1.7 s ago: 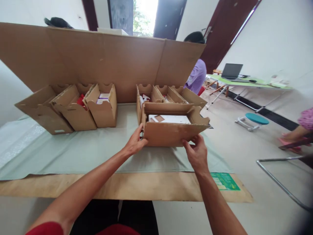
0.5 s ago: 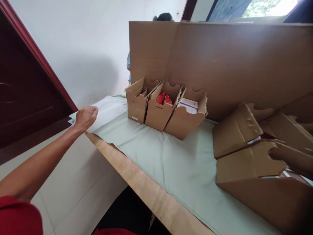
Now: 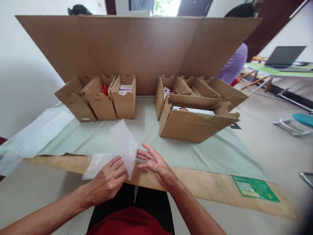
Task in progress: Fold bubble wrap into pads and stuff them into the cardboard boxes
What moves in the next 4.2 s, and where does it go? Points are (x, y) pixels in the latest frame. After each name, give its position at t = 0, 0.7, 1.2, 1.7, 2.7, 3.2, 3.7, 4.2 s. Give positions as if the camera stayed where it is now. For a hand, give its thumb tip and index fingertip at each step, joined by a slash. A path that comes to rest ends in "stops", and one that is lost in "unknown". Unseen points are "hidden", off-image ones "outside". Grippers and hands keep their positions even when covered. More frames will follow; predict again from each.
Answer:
bubble wrap sheet: (117, 153) (143, 152) (145, 154) (142, 149) (143, 159) (141, 159) stops
left hand: (120, 176)/(126, 179) (98, 163)/(115, 156) (114, 147)/(118, 143) (114, 141)/(113, 143) (120, 160)/(122, 146) (131, 156)/(133, 143) (143, 159)/(147, 142) (114, 164)/(115, 148)
right hand: (145, 162)/(140, 144) (168, 156)/(168, 156) (177, 153)/(173, 146) (177, 149)/(178, 152) (169, 163)/(169, 152) (157, 163)/(156, 150) (144, 160)/(143, 147) (170, 170)/(171, 156)

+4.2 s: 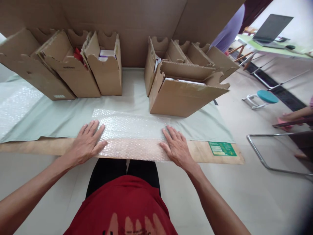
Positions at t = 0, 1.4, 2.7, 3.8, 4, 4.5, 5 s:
bubble wrap sheet: (131, 135) (141, 133) (135, 138) (133, 120) (133, 119) (133, 119) (134, 116)
left hand: (105, 143)/(104, 127) (108, 128)/(104, 130) (129, 96)/(132, 96) (126, 130)/(127, 125) (123, 131)/(123, 117) (124, 134)/(127, 134) (128, 125)/(127, 118)
right hand: (161, 143)/(162, 130) (177, 142)/(180, 140) (144, 171)/(141, 158) (143, 135)/(146, 119) (139, 145)/(135, 135) (138, 133)/(134, 131) (138, 133)/(134, 126)

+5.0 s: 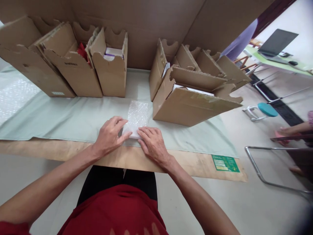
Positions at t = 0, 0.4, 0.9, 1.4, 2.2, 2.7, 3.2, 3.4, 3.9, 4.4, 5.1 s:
cardboard box holding a white carton: (193, 98) (193, 98) (193, 98) (193, 98) (193, 98) (193, 98) (193, 98) (193, 98) (193, 98) (193, 98) (173, 113)
bubble wrap sheet: (137, 122) (133, 126) (135, 124) (135, 119) (149, 127) (175, 136) (193, 83) (191, 85) (180, 85) (165, 93) (140, 105)
left hand: (129, 131)/(129, 123) (125, 127)/(126, 121) (129, 123)/(130, 115) (121, 120)/(117, 110) (143, 133)/(139, 117) (162, 129)/(164, 126) (175, 94)/(180, 95) (174, 95)/(178, 97) (175, 95)/(177, 96) (172, 96)/(177, 85) (142, 116)/(132, 91)
right hand: (139, 140)/(135, 133) (136, 138)/(135, 125) (140, 129)/(141, 116) (139, 122)/(137, 119) (157, 124)/(158, 122) (190, 127)/(190, 127) (199, 82)/(204, 85) (194, 83)/(199, 82) (168, 83)/(173, 87) (194, 80)/(189, 81) (204, 121)/(204, 105)

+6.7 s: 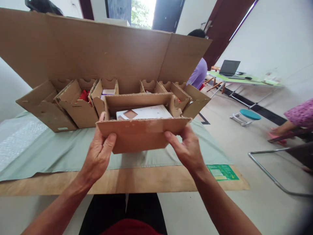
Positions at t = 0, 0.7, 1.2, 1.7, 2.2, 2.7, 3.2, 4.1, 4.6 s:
cardboard box holding a white carton: (141, 124) (119, 129) (131, 116) (134, 104) (131, 100) stops
cardboard box holding purple and white cartons: (105, 97) (105, 97) (105, 97) (105, 97) (105, 97) (106, 104) (139, 148) (165, 125) (163, 124)
left hand: (115, 136)/(108, 117) (111, 160)/(90, 145) (126, 136)/(115, 128) (132, 123)/(123, 116) (123, 149)/(124, 141) (97, 134)/(96, 129) (95, 146)/(100, 139) (106, 145)/(105, 132) outside/(1, 158)
right hand: (166, 135)/(169, 122) (139, 122)/(140, 113) (145, 119)/(141, 115) (139, 134)/(140, 125) (137, 127)/(134, 122) (116, 109)/(113, 110) (184, 149)/(181, 137) (164, 147)/(169, 144) unknown

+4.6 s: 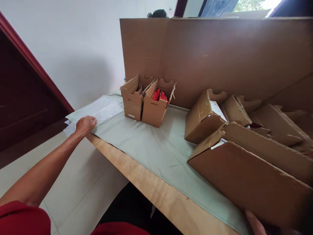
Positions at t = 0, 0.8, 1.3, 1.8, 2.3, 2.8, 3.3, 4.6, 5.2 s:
cardboard box holding purple and white cartons: (270, 182) (282, 186) (282, 186) (282, 186) (282, 186) (279, 184) outside (298, 187) (298, 187)
bubble wrap sheet: (97, 114) (191, 192) (206, 211) (197, 210) (183, 204) (178, 203) (178, 203) (172, 194) (169, 183)
left hand: (98, 121)/(98, 122) (151, 166)/(147, 166) (176, 169)/(170, 173) (184, 195)/(191, 182) (174, 212)/(186, 194) (220, 178)/(212, 149) (221, 183)/(222, 156) (157, 156)/(155, 152) (169, 175)/(173, 161)

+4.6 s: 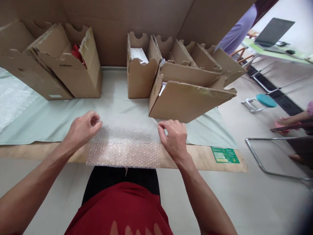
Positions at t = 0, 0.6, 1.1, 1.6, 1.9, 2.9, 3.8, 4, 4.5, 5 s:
bubble wrap sheet: (126, 145) (124, 139) (123, 138) (127, 142) (126, 148) (132, 146) (127, 144) (130, 145) (130, 146) (137, 146)
left hand: (101, 124)/(100, 121) (121, 134)/(122, 121) (112, 139)/(111, 125) (106, 169)/(113, 148) (93, 165)/(107, 157) (105, 139)/(99, 128) (107, 138)/(102, 125) (122, 148)/(127, 137) (104, 140)/(98, 139) (107, 138)/(104, 124)
right hand: (158, 126)/(156, 129) (132, 131)/(131, 119) (134, 137)/(134, 125) (151, 170)/(149, 151) (159, 168)/(151, 167) (158, 147)/(160, 138) (153, 145)/(149, 136) (132, 150)/(129, 139) (160, 143)/(161, 138) (171, 148)/(170, 136)

